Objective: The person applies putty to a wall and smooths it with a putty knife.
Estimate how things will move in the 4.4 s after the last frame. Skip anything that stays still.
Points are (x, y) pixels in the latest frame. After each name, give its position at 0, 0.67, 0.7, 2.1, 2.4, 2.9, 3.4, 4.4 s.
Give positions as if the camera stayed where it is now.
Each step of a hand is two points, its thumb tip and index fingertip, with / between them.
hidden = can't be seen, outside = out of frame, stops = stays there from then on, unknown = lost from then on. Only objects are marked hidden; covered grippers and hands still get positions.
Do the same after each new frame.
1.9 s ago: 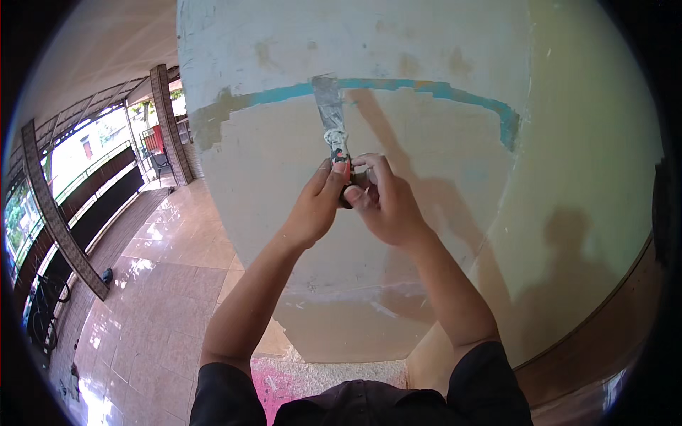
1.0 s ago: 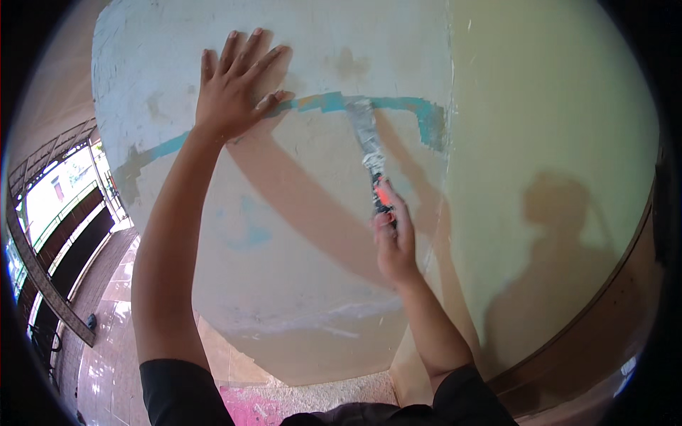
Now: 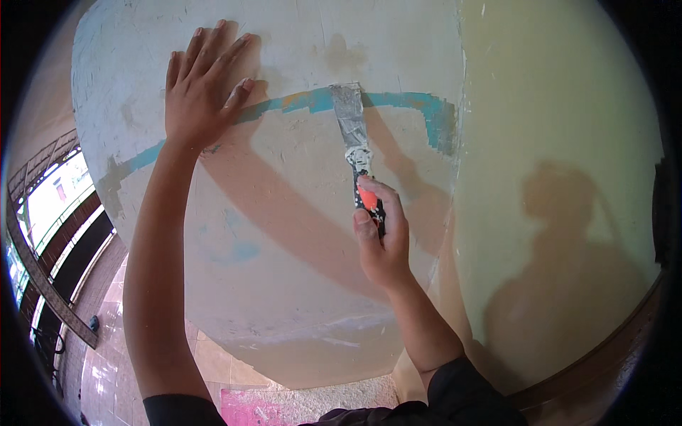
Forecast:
putty knife with black and orange handle: (358, 157) (382, 156) (380, 159) (404, 160) (431, 147) (443, 164) (448, 157) (437, 185)
left hand: (247, 77)/(249, 37) (247, 78)/(242, 38) (247, 78)/(241, 38) (285, 60)/(267, 14) (280, 58)/(264, 14) stops
right hand: (359, 215)/(364, 186) (384, 210)/(388, 185) (383, 211)/(387, 187) (406, 210)/(408, 185) (429, 192)/(428, 173) (442, 201)/(440, 184) (444, 196)/(442, 180) (436, 215)/(435, 200)

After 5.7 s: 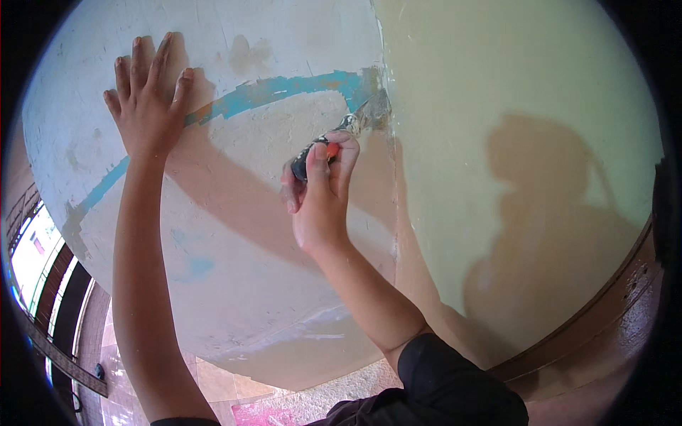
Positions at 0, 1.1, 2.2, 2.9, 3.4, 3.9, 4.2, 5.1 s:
putty knife with black and orange handle: (347, 126) (359, 165) (387, 192) (390, 188) (389, 189) (380, 168) (376, 154) (363, 159)
right hand: (308, 149)/(309, 149) (344, 195)/(348, 176) (392, 227)/(398, 199) (394, 224)/(400, 195) (394, 225)/(398, 196) (384, 205)/(392, 175) (379, 193)/(388, 161) (367, 197)/(375, 166)

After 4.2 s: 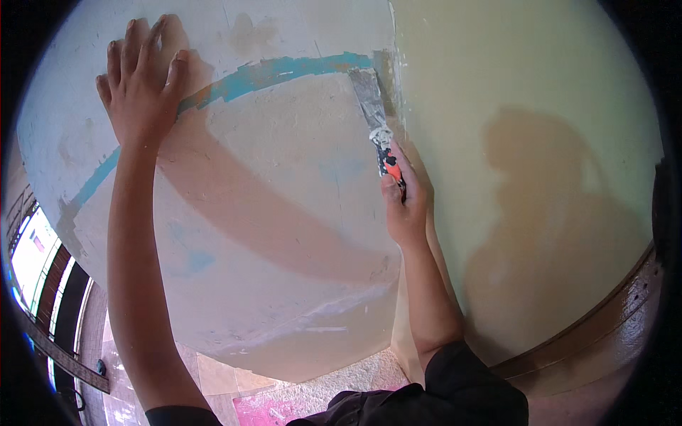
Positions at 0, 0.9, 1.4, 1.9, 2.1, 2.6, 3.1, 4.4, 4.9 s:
putty knife with black and orange handle: (380, 136) (367, 142) (373, 140) (342, 143) (344, 159) (338, 152) (352, 156) (352, 171) (355, 149)
right hand: (385, 175)/(393, 143) (372, 180)/(379, 149) (382, 177)/(383, 148) (354, 190)/(356, 154) (349, 202)/(352, 168) (353, 199)/(355, 161) (355, 200)/(360, 165) (367, 211)/(361, 181) (376, 195)/(367, 167)

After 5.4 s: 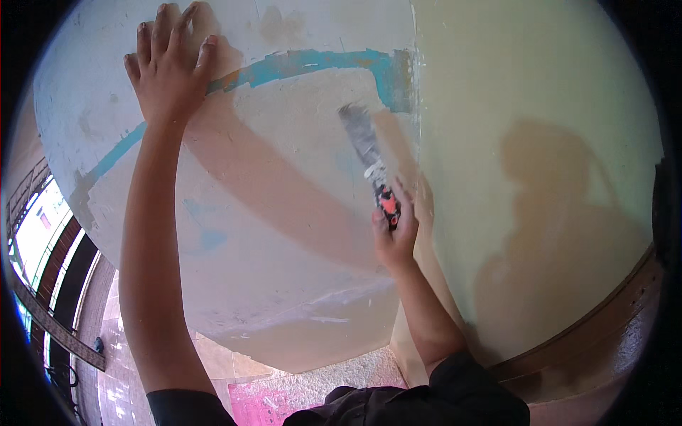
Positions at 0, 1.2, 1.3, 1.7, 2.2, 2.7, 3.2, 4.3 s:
putty knife with black and orange handle: (375, 171) (386, 121) (384, 112) (399, 114) (416, 107) (412, 119) (397, 105) (354, 108)
right hand: (375, 209)/(398, 177) (387, 165)/(395, 128) (385, 162)/(394, 125) (402, 157)/(412, 125) (414, 147)/(426, 119) (408, 153)/(422, 124) (399, 149)/(408, 118) (356, 158)/(367, 120)

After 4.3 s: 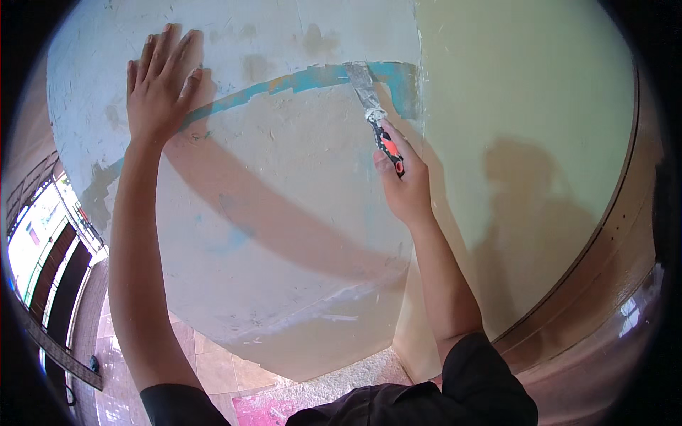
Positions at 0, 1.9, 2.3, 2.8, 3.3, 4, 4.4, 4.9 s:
putty knife with black and orange handle: (375, 115) (302, 134) (288, 147) (385, 132) (397, 110) (293, 131) (293, 128) (216, 195)
left hand: (195, 68)/(192, 32) (176, 81)/(175, 48) (169, 85)/(166, 51) unknown
right hand: (377, 156)/(384, 125) (305, 187)/(315, 142) (293, 196)/(300, 152) (385, 162)/(401, 134) (402, 141)/(407, 113) (318, 163)/(308, 127) (315, 172)/(318, 138) (241, 241)/(238, 200)

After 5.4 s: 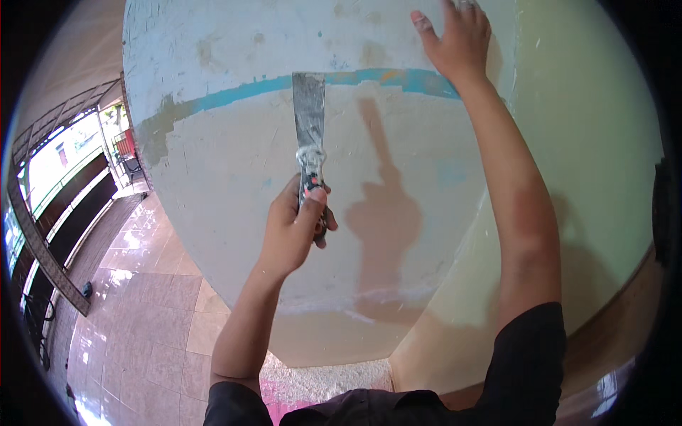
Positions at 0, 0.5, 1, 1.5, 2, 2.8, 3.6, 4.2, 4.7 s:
putty knife with black and orange handle: (310, 157) (346, 140) (332, 139) (321, 145) (314, 149) (299, 147) (271, 149) (252, 154) (243, 169)
left hand: (316, 184)/(326, 190) (349, 157)/(361, 169) (335, 158)/(350, 169) (321, 161)/(338, 172) (314, 165)/(331, 175) (296, 166)/(314, 177) (269, 166)/(289, 177) (249, 171)/(271, 180) (239, 182)/(261, 188)

